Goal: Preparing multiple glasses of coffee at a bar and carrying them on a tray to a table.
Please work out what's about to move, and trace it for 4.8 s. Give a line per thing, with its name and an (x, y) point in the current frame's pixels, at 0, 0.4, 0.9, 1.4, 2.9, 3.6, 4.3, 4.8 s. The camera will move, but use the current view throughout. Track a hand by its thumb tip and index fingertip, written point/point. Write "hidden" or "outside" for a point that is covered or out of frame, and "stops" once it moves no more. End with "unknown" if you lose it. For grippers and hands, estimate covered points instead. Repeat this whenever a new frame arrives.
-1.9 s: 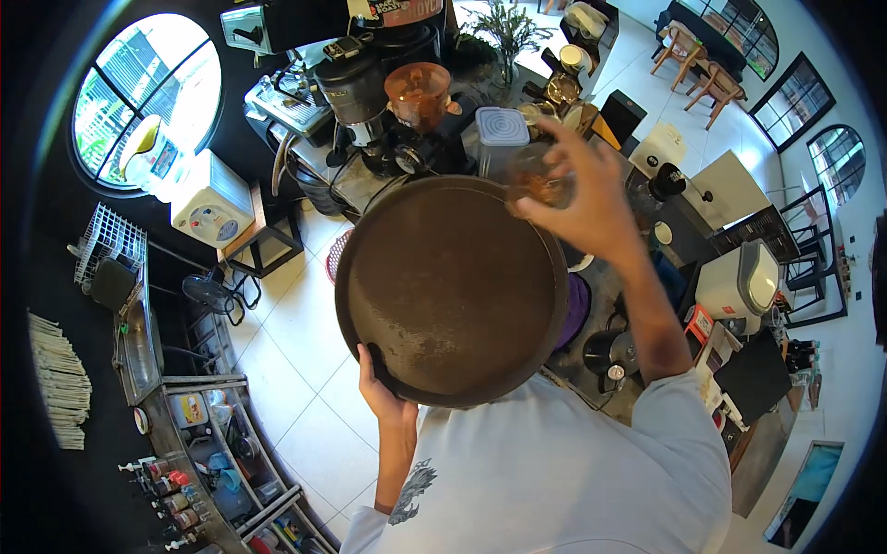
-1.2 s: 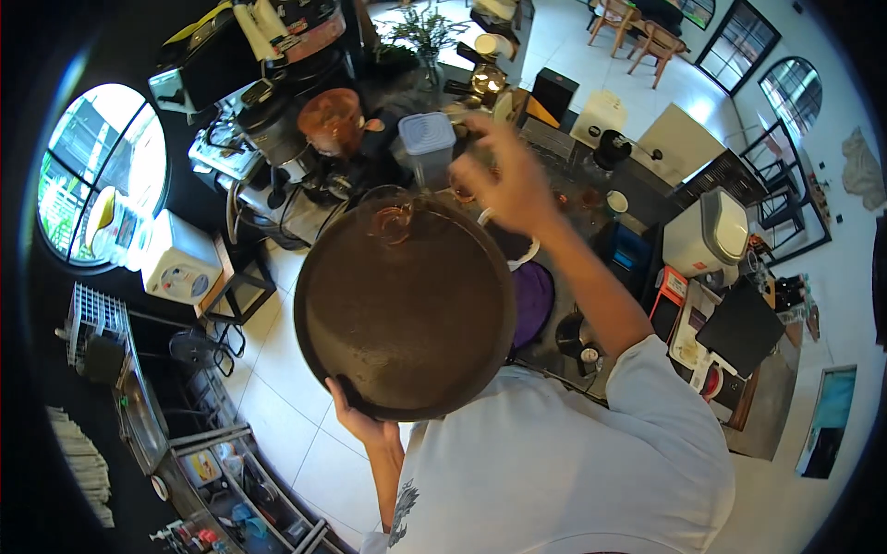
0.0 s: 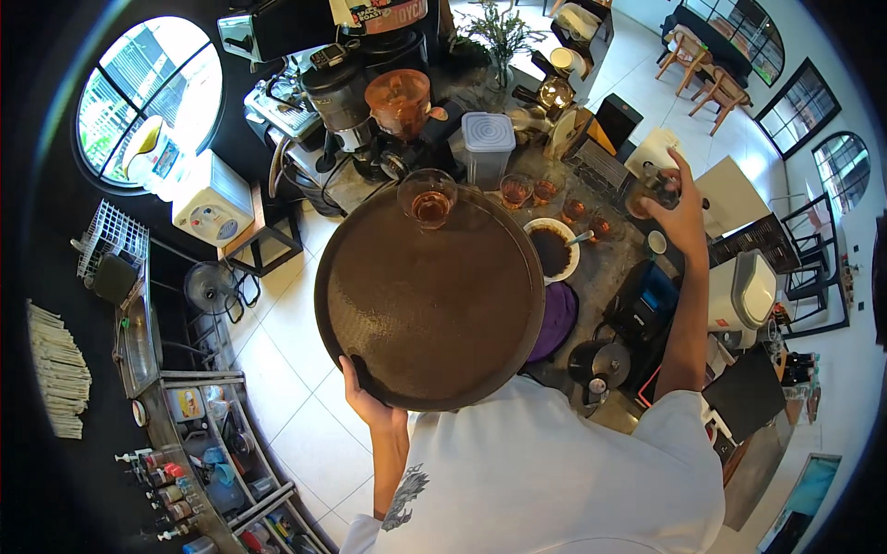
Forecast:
clear glass of coffee: (650, 195) (499, 241) (494, 245) (483, 244) (477, 233) (469, 244) stops
clear glass of coffee: (601, 226) (601, 226) (601, 226) (598, 224) (466, 314) (463, 325) (472, 323) (472, 325)
clear glass of coffee: (574, 209) (574, 209) (574, 209) (574, 209) (574, 209) (574, 201) (584, 161) (365, 239)
right hand: (647, 203)/(671, 154) (506, 270)/(498, 191) (513, 247)/(517, 199) (589, 229)/(613, 212) (479, 348)/(469, 316) (562, 214)/(588, 190) (578, 174)/(602, 138) (376, 266)/(362, 211)

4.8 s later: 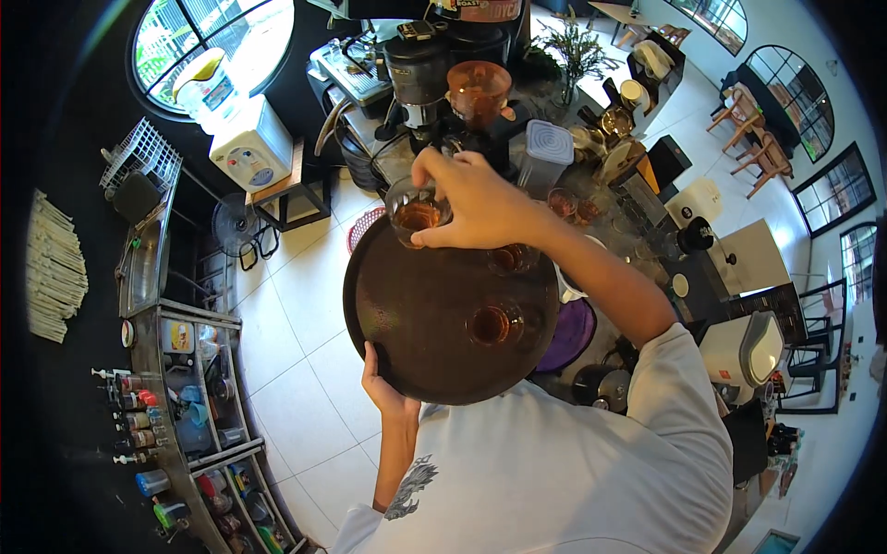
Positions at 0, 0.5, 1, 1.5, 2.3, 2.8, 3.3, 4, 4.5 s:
round dark serving tray: (455, 293) (455, 296) (446, 294) (447, 299) (448, 304) (446, 304) (444, 298) (435, 299) (433, 305)
clear glass of coffee: (470, 201) (464, 203) (458, 206) (460, 210) (461, 215) (461, 218) (456, 209) (442, 208) (439, 214)
clear glass of coffee: (511, 244) (505, 245) (500, 246) (504, 247) (503, 246) (503, 245) (500, 250) (487, 243) (486, 249)
clear glass of coffee: (495, 320) (493, 321) (483, 318) (488, 319) (491, 322) (489, 325) (482, 320) (477, 316) (472, 322)
clear glass of coffee: (417, 211) (417, 232) (402, 230) (406, 233) hidden hidden (404, 233) (390, 235) (386, 240)
clear glass of coffee: (588, 211) (588, 211) (588, 211) (599, 204) (388, 245) (366, 284) (365, 276) (354, 282) (353, 286)
right hand: (425, 238)/(426, 182) (425, 239)/(429, 200) (584, 217)/(594, 189) (595, 218)/(607, 185) (405, 277)/(366, 207) (385, 306)/(344, 267) (540, 153)/(553, 155) (553, 219)/(566, 189) (556, 211)/(566, 184)

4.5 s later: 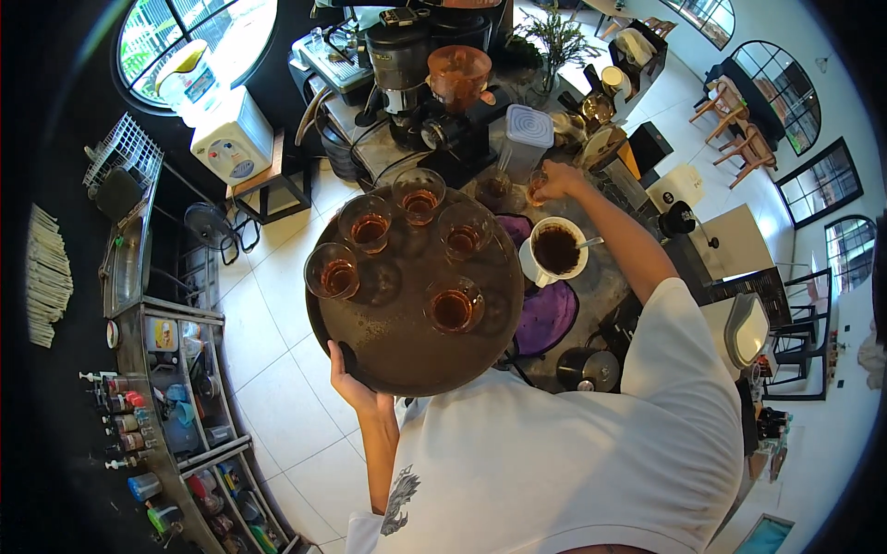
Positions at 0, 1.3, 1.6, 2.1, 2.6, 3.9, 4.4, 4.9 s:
round dark serving tray: (413, 289) (412, 313) (397, 316) (396, 357) (478, 468) outside outside outside
clear glass of coffee: (419, 198) (428, 210) (424, 218) (457, 293) (557, 460) outside outside (737, 552)
clear glass of coffee: (466, 233) (470, 259) (456, 274) (461, 363) (533, 511) outside outside outside
clear glass of coffee: (453, 306) hidden hidden (411, 402) (468, 506) outside outside outside
clear glass of coffee: (366, 226) (372, 239) (364, 239) (397, 280) (519, 434) outside outside (741, 541)
clear glass of coffee: (333, 271) (332, 292) (315, 287) (336, 305) (464, 446) outside outside (741, 541)
clear glass of coffee: (539, 186) (380, 344) (353, 351) (356, 356) (433, 448) outside outside (719, 551)
left hand: (330, 340)/(344, 318) (331, 352)/(347, 327) (311, 343)/(331, 321) (307, 340)/(332, 331) (402, 424)/(430, 423) outside outside (729, 541)/(727, 539)
right hand: (537, 197)/(546, 170) (394, 368)/(367, 321) (358, 377)/(339, 322) (512, 379)/(510, 358) (527, 508)/(545, 493) outside outside outside

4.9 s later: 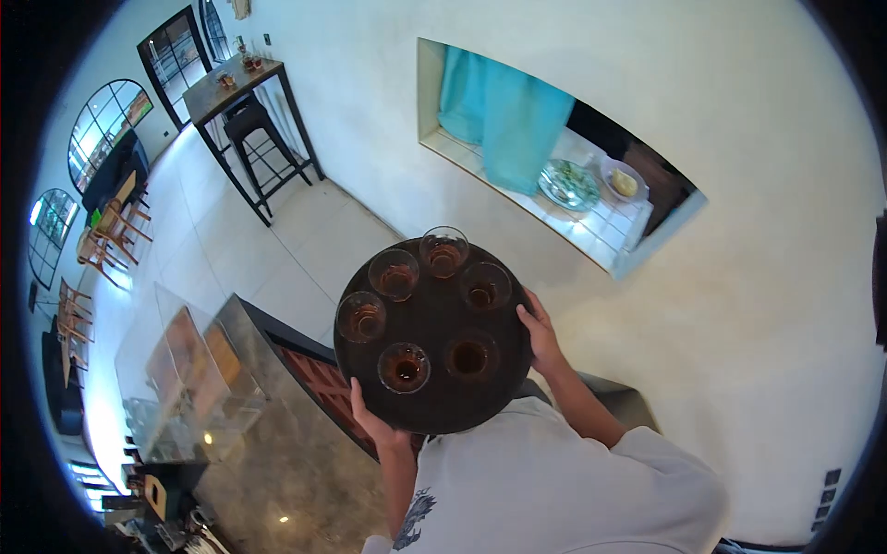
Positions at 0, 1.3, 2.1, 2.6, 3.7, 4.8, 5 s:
round dark serving tray: (434, 335) (214, 180) (215, 134) (220, 125) (218, 95) stops
clear glass of coffee: (443, 252) (205, 138) (223, 100) (235, 96) (234, 77) (269, 60) (271, 59)
clear glass of coffee: (485, 288) (218, 131) (217, 99) (220, 97) (216, 76) stops
clear glass of coffee: (470, 356) (206, 143) (201, 113) (202, 110) (203, 86) stops
clear glass of coffee: (394, 276) (183, 145) (203, 103) (215, 96) (221, 72) stops
clear glass of coffee: (360, 317) (177, 181) (197, 125) (211, 113) (218, 84) (226, 63) (238, 58)
clear glass of coffee: (403, 368) (191, 182) (193, 129) (199, 118) (203, 86) stops
left hand: (353, 378)/(369, 355) (180, 206)/(186, 200) (184, 146)/(190, 146) (197, 129)/(199, 132) (208, 92)/(209, 87) (225, 69)/(233, 59) (239, 63)/(248, 54)
right hand: (518, 305)/(514, 286) (247, 143)/(247, 137) (240, 116)/(247, 109) (235, 116)/(244, 111) (225, 86)/(233, 84) (261, 64)/(276, 54) (263, 64)/(277, 52)

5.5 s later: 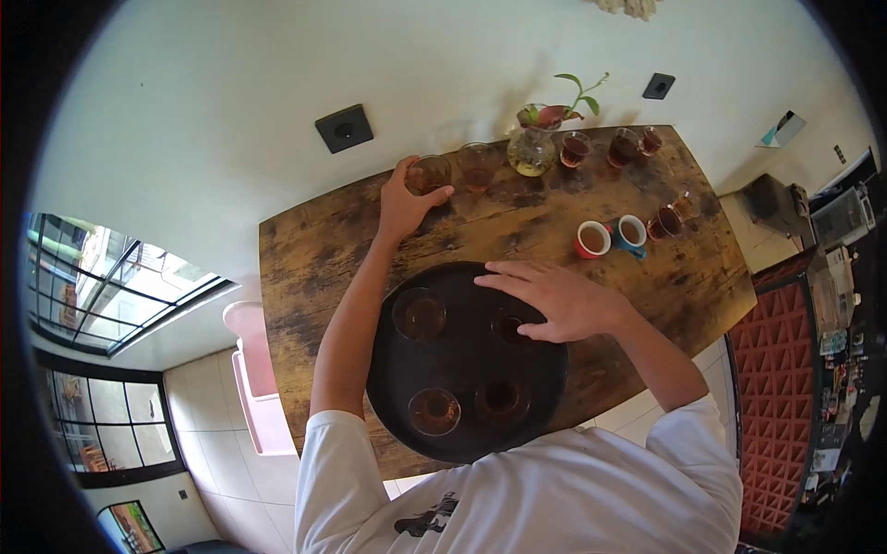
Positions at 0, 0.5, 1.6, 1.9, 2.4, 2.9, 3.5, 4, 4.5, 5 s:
round dark serving tray: (466, 360) (466, 360) (466, 360) (466, 360) (466, 360) (466, 360) (466, 360) (466, 360) (466, 360) (466, 383)
clear glass of coffee: (514, 323) (516, 326) (547, 250) stops
clear glass of coffee: (500, 400) (500, 400) (500, 400) (500, 400) (500, 400) (500, 400) (456, 314) (392, 191) (388, 201) (388, 201)
clear glass of coffee: (419, 314) (424, 312) (483, 232) (485, 227) (487, 240) (483, 253) stops
clear glass of coffee: (434, 411) (434, 411) (434, 411) (434, 411) (434, 411) (434, 411) (435, 422) (439, 414) (392, 395) (378, 291)
left hand: (451, 191)/(417, 158) (427, 277)/(410, 228) (504, 251)/(477, 186) (504, 245)/(479, 183) (505, 264)/(480, 200) (441, 430)/(412, 348) (451, 440)/(423, 387) (464, 432)/(426, 390) (426, 411)/(373, 375) (409, 300)/(360, 268)
right hand: (524, 332)/(484, 275) (518, 353)/(482, 307) (559, 272)/(556, 235) (555, 324)/(554, 299) (549, 332)/(546, 306) (513, 431)/(496, 374) (471, 340)/(437, 283) (399, 216)/(383, 172) (513, 296)/(525, 285) (554, 363)/(556, 334)

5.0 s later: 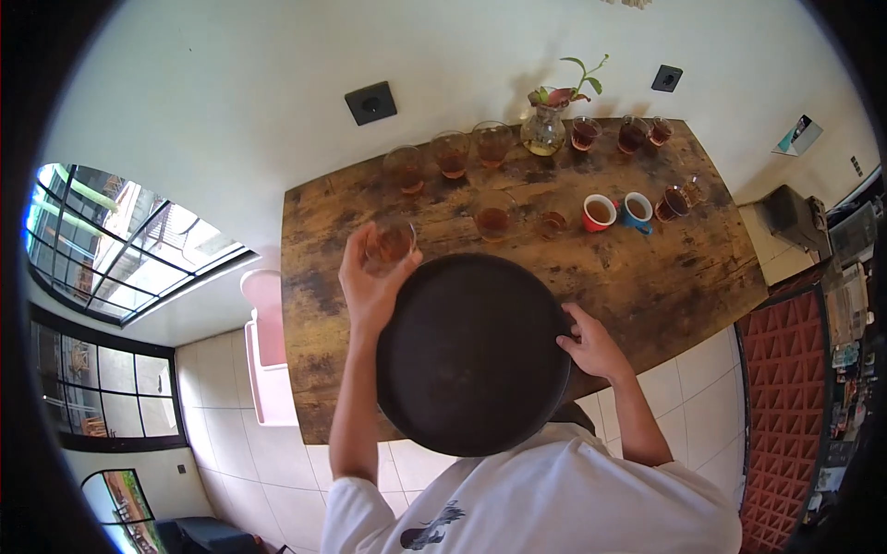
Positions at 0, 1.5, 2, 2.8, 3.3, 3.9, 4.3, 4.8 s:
round dark serving tray: (471, 353) (460, 391) (425, 383) stops
clear glass of coffee: (553, 219) (553, 219) (551, 216) (547, 213) (513, 211) stops
clear glass of coffee: (492, 215) (492, 215) (490, 219) (471, 225) stops
clear glass of coffee: (389, 244) (437, 232) (437, 232) (422, 242) stops
small red cup: (599, 212) (599, 212) (599, 212) (599, 212) (599, 212) (591, 211) (574, 211) (563, 212)
left hand: (418, 255)/(376, 226) (358, 365)/(353, 349) (408, 287)/(358, 244) (439, 251)/(376, 208) (437, 253)/(387, 215) stops
right hand: (560, 339)/(563, 310) (533, 342)/(529, 323) (486, 233)/(487, 172) (548, 242)/(525, 181) (513, 235)/(493, 178) (590, 234)/(584, 187) (575, 231)/(565, 186) (610, 227)/(615, 176)

